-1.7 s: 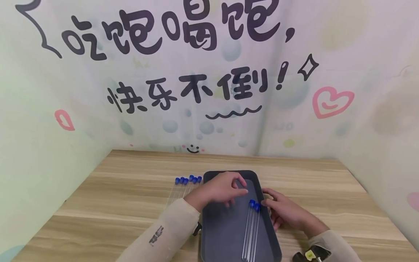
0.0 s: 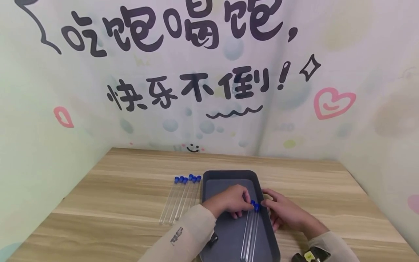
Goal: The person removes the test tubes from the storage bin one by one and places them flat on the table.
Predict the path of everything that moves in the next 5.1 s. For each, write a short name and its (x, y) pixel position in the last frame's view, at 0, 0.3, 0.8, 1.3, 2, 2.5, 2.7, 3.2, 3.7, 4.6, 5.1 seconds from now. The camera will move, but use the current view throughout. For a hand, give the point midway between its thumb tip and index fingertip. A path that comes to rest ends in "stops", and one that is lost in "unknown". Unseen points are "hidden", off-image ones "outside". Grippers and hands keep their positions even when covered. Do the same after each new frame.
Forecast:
clear test tube with blue cap: (247, 231) (246, 232) (237, 230) (237, 231) (237, 228) (239, 220) (238, 217) (219, 199) (186, 189) (162, 198) (163, 201)
left hand: (250, 207) (250, 208) (249, 208) (249, 208) (251, 206) (253, 197) (252, 192) (232, 174) (199, 165) (171, 176) (172, 180)

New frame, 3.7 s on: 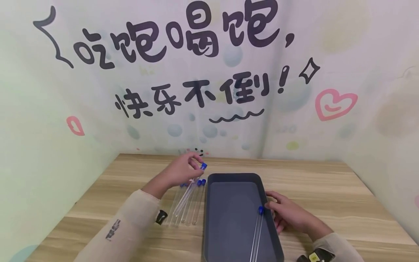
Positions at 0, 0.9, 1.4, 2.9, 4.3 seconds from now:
clear test tube with blue cap: (189, 191) (167, 200) (169, 202) (163, 205) (163, 205)
left hand: (203, 168) (176, 179) (177, 183) (224, 178) (257, 216)

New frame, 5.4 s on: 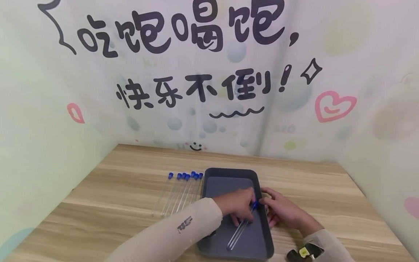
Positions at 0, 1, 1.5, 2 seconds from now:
clear test tube with blue cap: (242, 226) (207, 189) (171, 184) (160, 188)
left hand: (251, 211) (217, 173) (180, 166) (167, 171)

